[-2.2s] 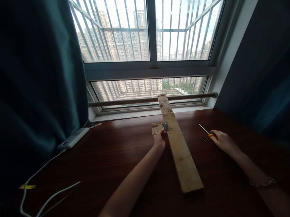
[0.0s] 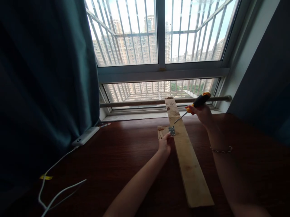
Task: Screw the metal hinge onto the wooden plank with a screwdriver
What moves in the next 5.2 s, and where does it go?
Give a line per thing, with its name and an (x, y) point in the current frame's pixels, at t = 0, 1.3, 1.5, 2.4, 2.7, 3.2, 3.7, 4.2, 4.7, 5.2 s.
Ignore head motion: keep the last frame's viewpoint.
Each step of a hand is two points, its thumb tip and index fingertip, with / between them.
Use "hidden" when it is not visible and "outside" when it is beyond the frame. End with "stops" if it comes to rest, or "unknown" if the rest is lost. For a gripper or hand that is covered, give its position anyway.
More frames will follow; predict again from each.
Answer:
yellow and black screwdriver: (191, 108) (184, 112) (184, 110) (185, 110) (184, 111) (183, 111) (182, 111) (182, 112) (182, 112) (180, 114)
right hand: (189, 106)/(193, 106) (181, 113)/(186, 109) (179, 111)/(185, 108) (184, 110)/(185, 109) (182, 111)/(183, 109) (182, 111)/(183, 110) (179, 112)/(181, 110) (181, 111)/(183, 110) (180, 111)/(183, 110) (177, 114)/(181, 112)

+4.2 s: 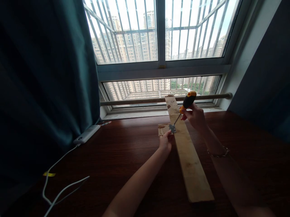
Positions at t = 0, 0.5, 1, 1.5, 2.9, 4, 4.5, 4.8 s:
yellow and black screwdriver: (183, 109) (183, 109) (181, 111) (180, 111) (176, 113) (182, 110) (179, 111) (178, 112)
right hand: (182, 108)/(184, 107) (181, 108)/(184, 108) (178, 112)/(182, 110) (177, 113)/(177, 109) (174, 114)/(175, 110) (176, 109)/(179, 112) (174, 111)/(177, 113) (173, 112)/(177, 114)

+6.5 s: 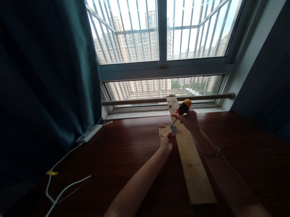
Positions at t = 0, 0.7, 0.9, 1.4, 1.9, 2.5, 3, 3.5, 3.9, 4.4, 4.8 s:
yellow and black screwdriver: (180, 113) (182, 112) (181, 113) (185, 113) (182, 112) (184, 111) (182, 114) (183, 115) (182, 115) (183, 114) (189, 113)
right hand: (173, 114)/(177, 113) (174, 116)/(176, 113) (177, 118)/(178, 114) (176, 111)/(185, 119) (176, 113)/(181, 113) (180, 109)/(182, 109) (174, 113)/(183, 114) (175, 117)/(178, 117) (175, 118)/(178, 117) (177, 112)/(183, 119) (186, 106)/(190, 114)

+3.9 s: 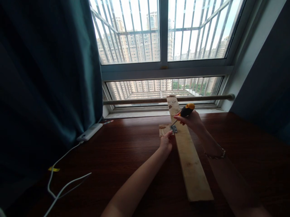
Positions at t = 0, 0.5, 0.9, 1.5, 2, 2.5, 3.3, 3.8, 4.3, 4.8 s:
yellow and black screwdriver: (181, 114) (182, 113) (187, 112) (218, 105) (233, 125) (237, 144) (241, 146) (239, 147) stops
small dark screw: hidden hidden hidden hidden (216, 147) (216, 147) (216, 147) (201, 139) (184, 132) (163, 132)
small dark screw: hidden hidden hidden hidden (219, 146) (219, 146) (219, 146) (210, 143) (201, 140) (191, 137)
left hand: (173, 131)/(171, 130) (172, 131)/(170, 130) (173, 131)/(171, 131) (170, 131)/(173, 131) (169, 133)/(173, 137) (169, 135)/(172, 138) (220, 159)/(222, 158) (222, 151)/(220, 149) (185, 134)/(188, 133) (163, 134)/(165, 134)
right hand: (174, 117)/(177, 116) (177, 112)/(182, 119) (185, 106)/(190, 113) (218, 97)/(221, 109) (227, 116)/(229, 117) (227, 138)/(229, 134) (227, 139)/(230, 135) (220, 138)/(218, 136) (216, 139)/(212, 139) (193, 140)/(192, 139)

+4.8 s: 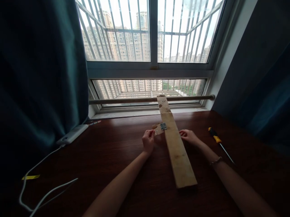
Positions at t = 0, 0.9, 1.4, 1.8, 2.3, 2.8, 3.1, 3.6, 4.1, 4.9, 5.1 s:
small dark screw: (154, 130) (157, 133) (156, 132) (156, 131) (160, 135) (159, 131) (161, 131) hidden hidden hidden hidden
small dark screw: (179, 133) (171, 121) (164, 124) (164, 125) hidden hidden hidden hidden hidden hidden hidden
left hand: (154, 132)/(155, 132) (158, 135)/(158, 134) (158, 134)/(158, 132) (158, 134)/(158, 132) (160, 135)/(159, 134) (161, 132)/(158, 130) (163, 132)/(160, 130) (163, 135)/(163, 138) (165, 132)/(164, 131) (156, 129)/(153, 129) (154, 125)/(152, 125)
right hand: (181, 136)/(180, 135) (173, 122)/(172, 121) (165, 126)/(164, 125) (165, 127)/(165, 127) (163, 136)/(163, 118) (162, 133)/(160, 132) (162, 133)/(161, 133) (168, 123)/(168, 122) (161, 129)/(162, 127) (163, 133)/(160, 118) (162, 133)/(161, 119)

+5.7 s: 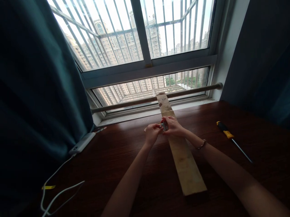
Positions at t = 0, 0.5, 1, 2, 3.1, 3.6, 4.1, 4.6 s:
left hand: (163, 128)/(161, 127) (164, 129)/(164, 128) (164, 128)/(165, 129) (157, 135)/(162, 136) (159, 133)/(162, 137) (159, 133)/(162, 136) (159, 133)/(162, 134) (158, 132)/(161, 133)
right hand: (163, 135)/(161, 120) (163, 134)/(162, 122) (163, 134)/(163, 122) (163, 135)/(161, 121) (214, 127)/(219, 124) (160, 132)/(160, 134) (160, 130)/(158, 131) (164, 126)/(162, 126)

